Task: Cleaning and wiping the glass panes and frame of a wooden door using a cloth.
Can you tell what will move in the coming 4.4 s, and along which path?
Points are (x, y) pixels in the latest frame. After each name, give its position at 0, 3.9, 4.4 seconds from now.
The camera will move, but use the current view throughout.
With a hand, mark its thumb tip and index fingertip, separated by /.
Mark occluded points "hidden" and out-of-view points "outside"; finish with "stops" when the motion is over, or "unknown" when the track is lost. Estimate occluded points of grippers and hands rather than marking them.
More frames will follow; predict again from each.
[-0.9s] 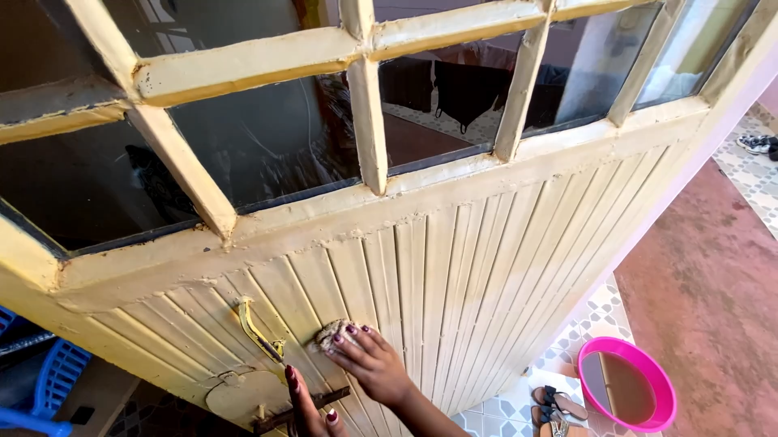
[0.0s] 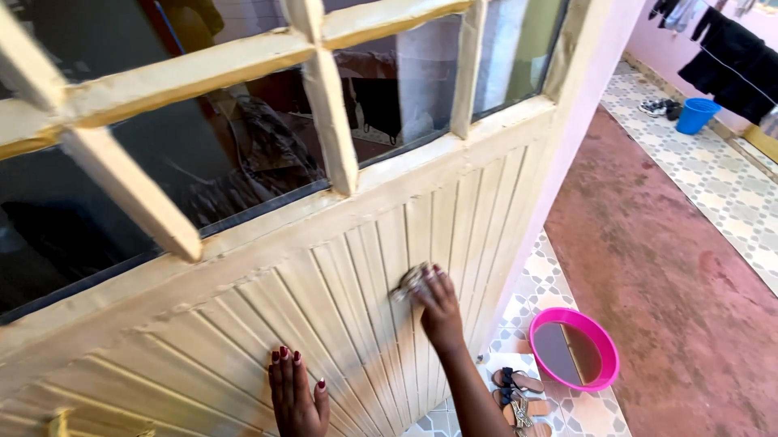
beige cleaning cloth: (412, 282) (284, 351) (254, 352)
right hand: (429, 299)/(412, 289) (243, 421)/(255, 371) (260, 372)/(262, 362)

